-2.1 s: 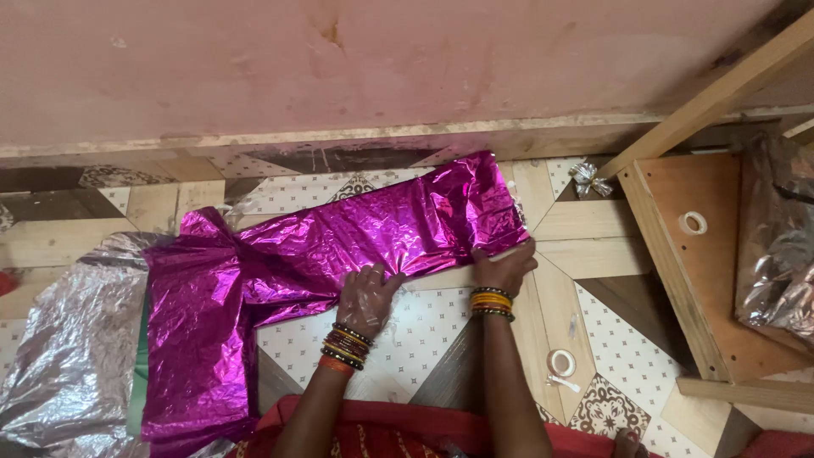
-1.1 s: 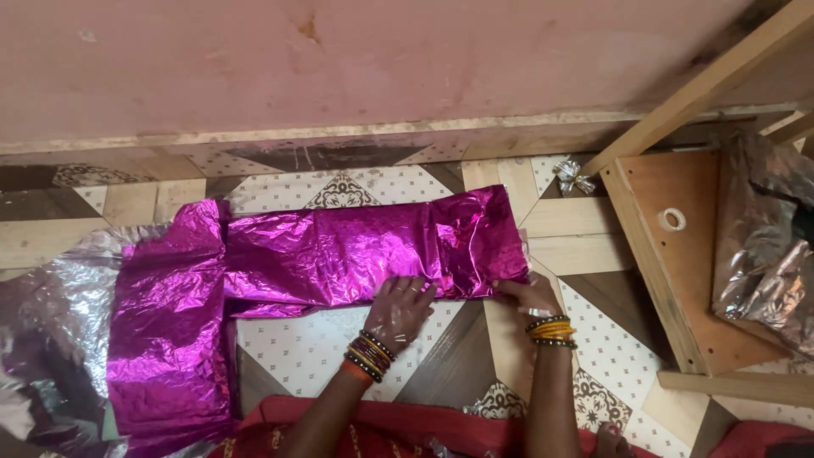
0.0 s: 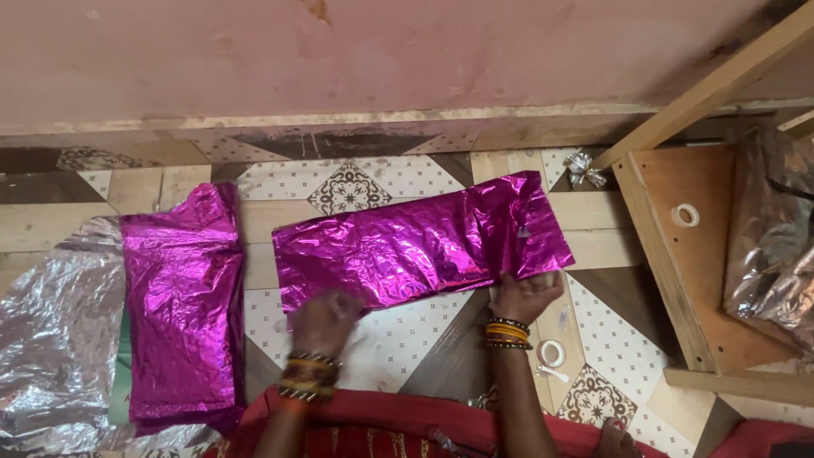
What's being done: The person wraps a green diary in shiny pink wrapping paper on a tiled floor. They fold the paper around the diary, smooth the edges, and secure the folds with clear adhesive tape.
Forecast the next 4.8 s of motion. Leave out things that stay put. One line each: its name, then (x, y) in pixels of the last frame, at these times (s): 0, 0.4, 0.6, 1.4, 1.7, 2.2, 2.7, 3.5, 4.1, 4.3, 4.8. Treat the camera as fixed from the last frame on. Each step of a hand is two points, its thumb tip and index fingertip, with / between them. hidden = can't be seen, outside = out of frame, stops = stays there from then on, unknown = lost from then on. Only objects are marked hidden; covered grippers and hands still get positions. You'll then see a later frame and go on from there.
pink foil-wrapped parcel: (422, 246) (427, 243) (422, 244) (427, 245) (427, 244) (420, 244) (424, 244) (416, 245) (413, 252) (413, 254) (394, 273)
left hand: (358, 302)/(349, 307) (307, 316)/(279, 311) (316, 315)/(294, 323) (286, 294)/(283, 301) (282, 286)/(284, 292) (283, 287)/(289, 291) (288, 305)/(281, 295) (300, 290)/(305, 319) (323, 282)/(307, 294) (327, 277)/(309, 289) (286, 258)/(271, 264)
right hand: (506, 265)/(552, 266) (391, 311)/(397, 255) (386, 316)/(384, 252) (381, 308)/(388, 248) (380, 306)/(388, 248) (365, 313)/(367, 253) (359, 304)/(360, 253) (357, 284)/(353, 250) (324, 287)/(328, 244) (328, 287)/(333, 234) (353, 216)/(370, 199)

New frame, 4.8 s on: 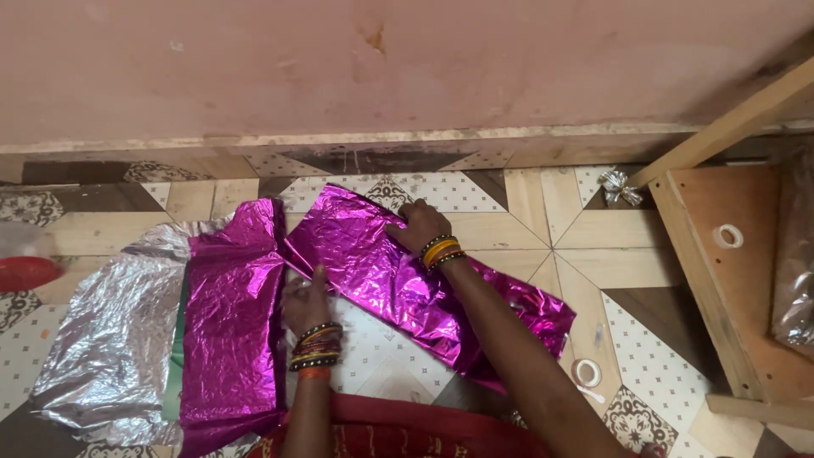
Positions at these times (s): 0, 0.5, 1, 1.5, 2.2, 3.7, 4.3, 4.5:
pink foil-wrapped parcel: (426, 288) (431, 290) (418, 295) (429, 298) (438, 314) (460, 327) (465, 329) (467, 324)
left hand: (325, 269)/(310, 275) (346, 286)/(337, 295) (351, 269)/(334, 273) (360, 274)/(350, 266) (352, 278)/(342, 264) (389, 367)/(398, 333) (372, 320)/(369, 317) (367, 313)/(382, 306)
right hand: (388, 231)/(404, 216) (386, 222)/(393, 220) (405, 215)/(404, 198) (410, 215)/(403, 205) (420, 225)/(413, 213) (430, 247)/(428, 241) stops

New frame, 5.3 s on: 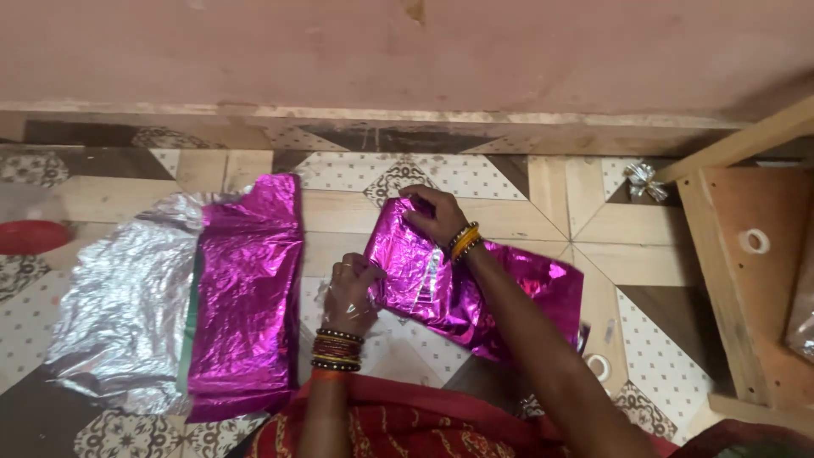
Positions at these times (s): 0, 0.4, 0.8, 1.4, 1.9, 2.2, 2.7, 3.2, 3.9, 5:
pink foil-wrapped parcel: (471, 282) (458, 256) (457, 250) (461, 250) (455, 249) (457, 251) (456, 250) (456, 249) (456, 253) (449, 248)
left hand: (377, 300)/(384, 280) (378, 293)/(375, 269) (389, 303)/(378, 269) (381, 292)/(378, 262) (374, 302)/(374, 262) (376, 299)/(376, 264) (375, 292)/(373, 263) (364, 282)/(363, 272) (371, 280)/(373, 276) (407, 297)/(409, 283)
right hand: (407, 218)/(403, 193) (410, 199)/(416, 176) (421, 265)/(433, 249) (414, 267)/(423, 236) (413, 268)/(420, 261) (403, 292)/(401, 265) (393, 278)/(391, 260) (403, 280)/(400, 262) (413, 281)/(407, 273) (431, 277)/(421, 271)

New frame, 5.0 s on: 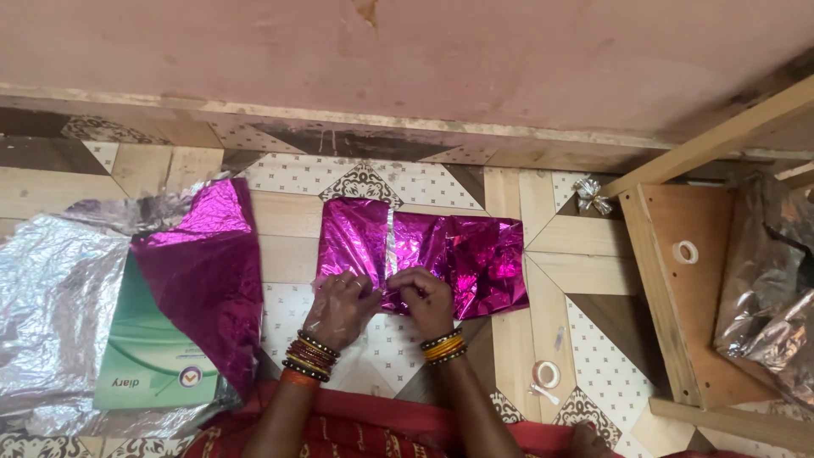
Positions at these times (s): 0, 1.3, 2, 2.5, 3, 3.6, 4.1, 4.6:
pink foil-wrapped parcel: (422, 260) (424, 260) (426, 263) (425, 263) (425, 261) (433, 269) (432, 287) (418, 259)
left hand: (376, 309)/(379, 294) (374, 312)/(383, 291) (373, 314)/(380, 298) (370, 314)/(384, 293) (375, 291)/(380, 266) (383, 289)/(357, 252) (355, 277)/(335, 243) (355, 280)/(346, 272)
right hand: (403, 289)/(392, 283) (406, 296)/(405, 292) (387, 300)/(389, 297) (386, 299)/(389, 293) (385, 298)/(382, 289) (403, 282)/(404, 266) (431, 280)/(445, 265) (448, 255)/(450, 243)

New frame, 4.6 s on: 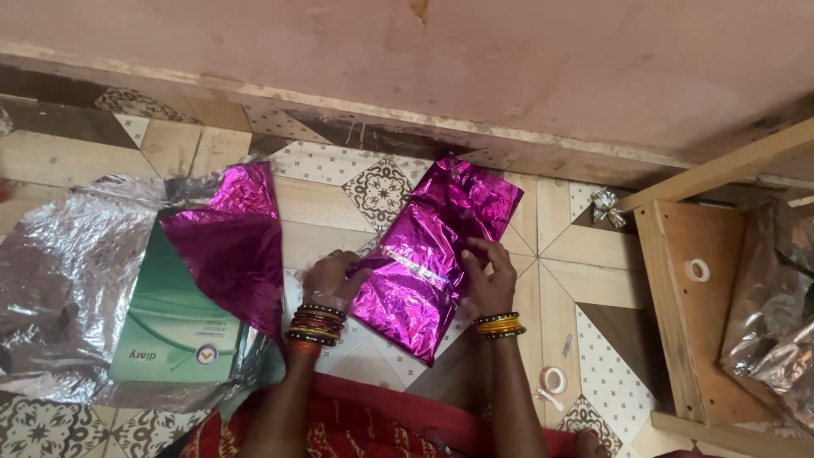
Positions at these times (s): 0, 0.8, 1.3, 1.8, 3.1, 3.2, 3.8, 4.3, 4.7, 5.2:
left hand: (369, 272)/(360, 263) (373, 269)/(370, 264) (369, 272)/(376, 266) (369, 272)/(376, 264) (380, 283)/(387, 269) (377, 269)/(386, 267) (381, 274)/(381, 271) (385, 278)/(383, 277) (375, 265)/(374, 264) (374, 251)/(370, 242)
right hand: (464, 252)/(466, 240) (386, 262)/(390, 224) (391, 269)/(385, 258) (388, 268)/(386, 263) (403, 261)/(403, 264) (402, 261)/(402, 262) (398, 274)/(396, 273) (411, 300)/(411, 300) (420, 328)/(420, 331) (434, 298)/(431, 301)

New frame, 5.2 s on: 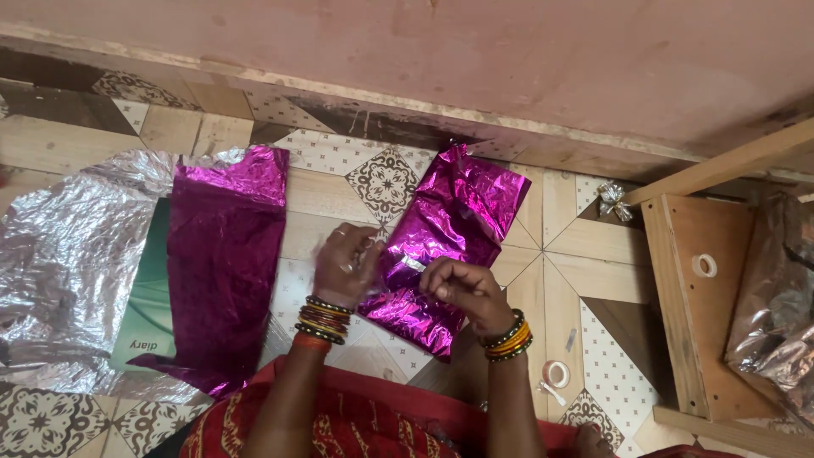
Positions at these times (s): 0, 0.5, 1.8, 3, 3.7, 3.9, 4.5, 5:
left hand: (380, 242)/(375, 233) (397, 276)/(402, 244) (386, 281)/(378, 243) (379, 260)/(381, 257) (382, 263)/(382, 249) (382, 266)/(380, 263) (388, 290)/(390, 269) (383, 284)/(376, 264)
right hand: (439, 290)/(436, 293) (414, 265)/(411, 253) (391, 261)/(402, 240) (400, 267)/(403, 232) (402, 282)/(395, 265) (402, 281)/(403, 273) (398, 266)/(403, 246) (399, 263)/(405, 242)

